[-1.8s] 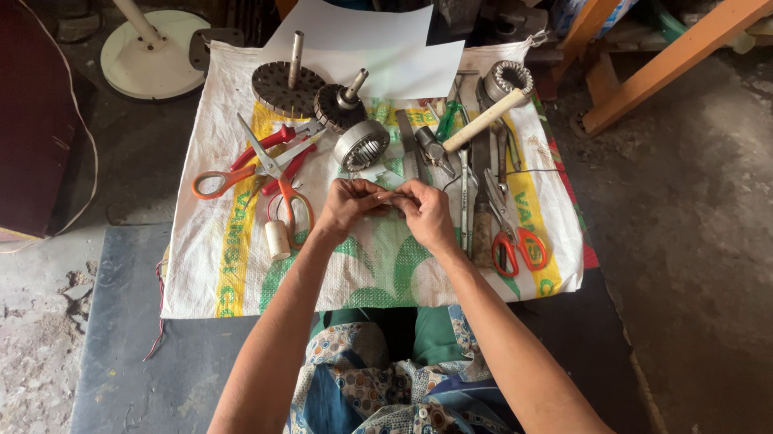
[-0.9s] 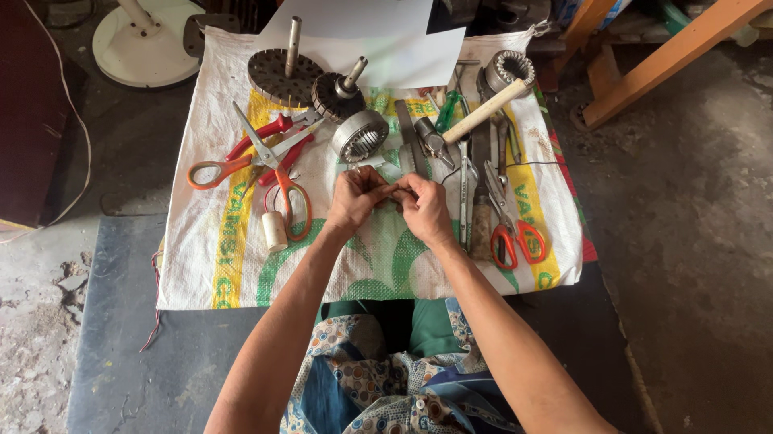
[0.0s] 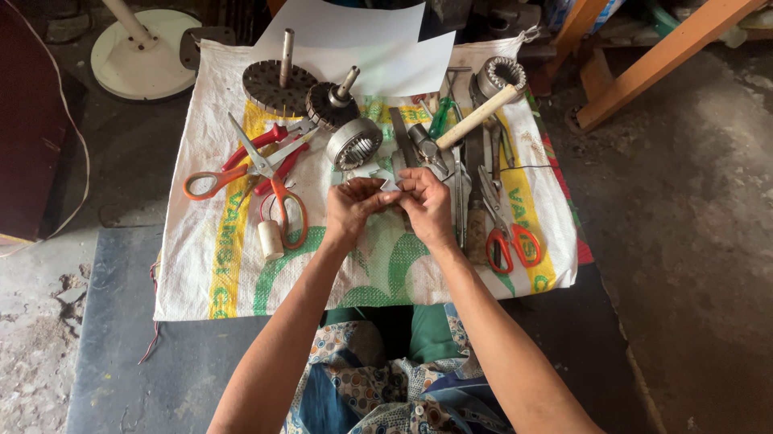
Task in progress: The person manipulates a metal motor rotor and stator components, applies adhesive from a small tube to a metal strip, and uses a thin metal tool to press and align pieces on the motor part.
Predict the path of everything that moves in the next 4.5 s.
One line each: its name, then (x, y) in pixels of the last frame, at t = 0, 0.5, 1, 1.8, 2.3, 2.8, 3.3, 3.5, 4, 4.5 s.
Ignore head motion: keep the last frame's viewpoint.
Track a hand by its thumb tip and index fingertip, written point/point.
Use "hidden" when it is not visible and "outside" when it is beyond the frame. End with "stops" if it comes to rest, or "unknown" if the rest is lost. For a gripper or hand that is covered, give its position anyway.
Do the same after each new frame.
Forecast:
small white insulation strip: (390, 187) (391, 198) (388, 207) (387, 203) hidden hidden hidden hidden hidden hidden
short flat steel blade: (401, 166) (401, 166) (401, 166) (401, 166) (401, 166) (401, 166) (398, 191) (398, 192) (397, 189) (397, 183)
left hand: (386, 196)/(382, 189) (388, 198)/(388, 196) (386, 200)/(386, 198) (389, 196)/(386, 195) (380, 195)/(378, 193) (383, 193)/(383, 193) (385, 200)/(383, 196) (370, 204)/(369, 187) (372, 216)/(366, 209) (373, 214)/(371, 199)
right hand: (396, 192)/(400, 175) (394, 185)/(395, 188) (398, 203)/(400, 201) (390, 202)/(398, 203) (393, 201)/(395, 199) (393, 205)/(399, 204) (405, 216)/(410, 203) (403, 217)/(413, 203) (410, 223)/(413, 218) (406, 230)/(414, 200)

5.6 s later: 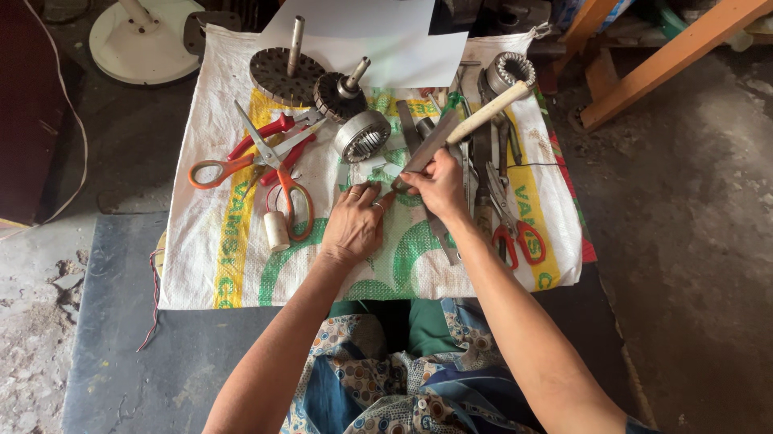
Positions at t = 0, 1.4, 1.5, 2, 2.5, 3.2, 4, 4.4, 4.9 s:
short flat steel blade: (425, 152) (420, 144) (419, 144) (421, 141) (426, 142) (415, 201) (415, 207) (412, 213) (411, 216)
left hand: (379, 215)/(390, 192) (385, 219)/(389, 199) (384, 219)/(389, 199) (384, 218)/(389, 198) (382, 216)/(389, 194) (383, 197)/(386, 183) (387, 201)/(388, 184) (369, 198)/(390, 183) (368, 196)/(390, 182)
right hand: (404, 171)/(416, 161) (392, 171)/(407, 156) (392, 172)/(408, 157) (393, 168)/(411, 158) (405, 166)/(411, 160) (398, 196)/(399, 192) (398, 197)/(404, 192) (392, 203)/(404, 198) (390, 217)/(406, 201)

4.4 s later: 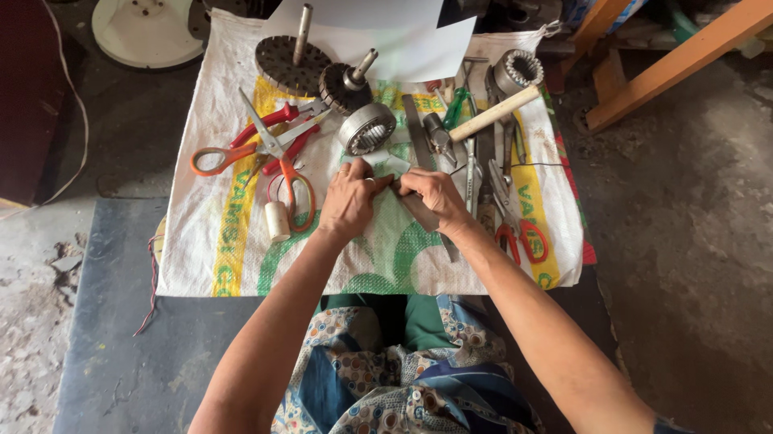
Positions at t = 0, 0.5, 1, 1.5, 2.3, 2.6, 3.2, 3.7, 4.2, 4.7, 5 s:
short flat steel blade: (417, 207) (416, 210) (418, 214) (421, 197) (418, 204) (421, 197) (415, 205) (417, 215) (422, 221) (428, 201) (443, 141)
left hand: (370, 192)/(393, 177) (370, 189)/(392, 176) (368, 191)/(393, 175) (375, 187)/(393, 173) (367, 190)/(392, 176) (371, 191)/(393, 175) (373, 189)/(392, 175) (367, 194)/(393, 178) (366, 200)/(394, 181) (385, 195)/(392, 168) (390, 194)/(385, 181)
right hand: (394, 197)/(406, 193) (391, 211)/(408, 196) (400, 219)/(412, 202) (399, 189)/(402, 184) (395, 198)/(408, 195) (398, 193)/(404, 193) (396, 194)/(406, 191) (391, 203)/(406, 201) (396, 218)/(405, 201) (402, 192)/(408, 192) (444, 159)/(458, 132)

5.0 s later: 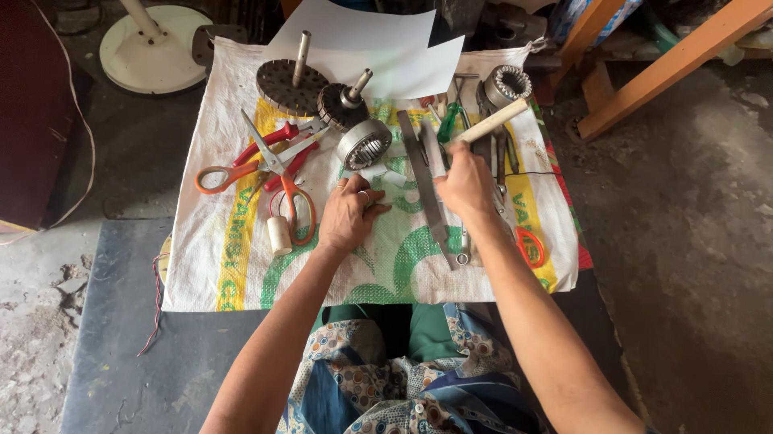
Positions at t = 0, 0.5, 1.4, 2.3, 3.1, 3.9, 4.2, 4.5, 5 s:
small white insulation strip: hidden (394, 195) (392, 196) (393, 199) (394, 199) (386, 171) (384, 166) stops
short flat steel blade: (435, 157) (430, 180) stops
left hand: (388, 208)/(382, 196) (384, 197)/(382, 182) (387, 195)/(386, 192) (380, 200)/(384, 192) (392, 200)/(383, 199) (382, 132)/(366, 129) (407, 131)/(401, 128) (401, 130)/(393, 127) (402, 130)/(395, 127)
right hand: (439, 175)/(451, 149) (401, 197)/(399, 190) (400, 202)/(397, 188) (398, 203)/(397, 196) (400, 201)/(393, 196) (392, 170)/(393, 171) (392, 165)/(392, 166) stops

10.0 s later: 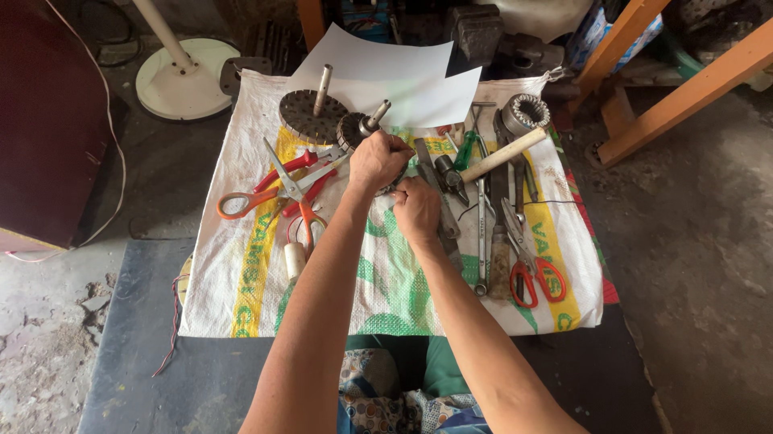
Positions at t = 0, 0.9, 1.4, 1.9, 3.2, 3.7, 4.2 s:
right hand: (397, 189)/(401, 192) (399, 192)/(402, 191) (397, 201)/(395, 191) (397, 203)/(396, 196) (398, 201)/(395, 192) (403, 200)/(397, 193) (400, 206)/(396, 194)

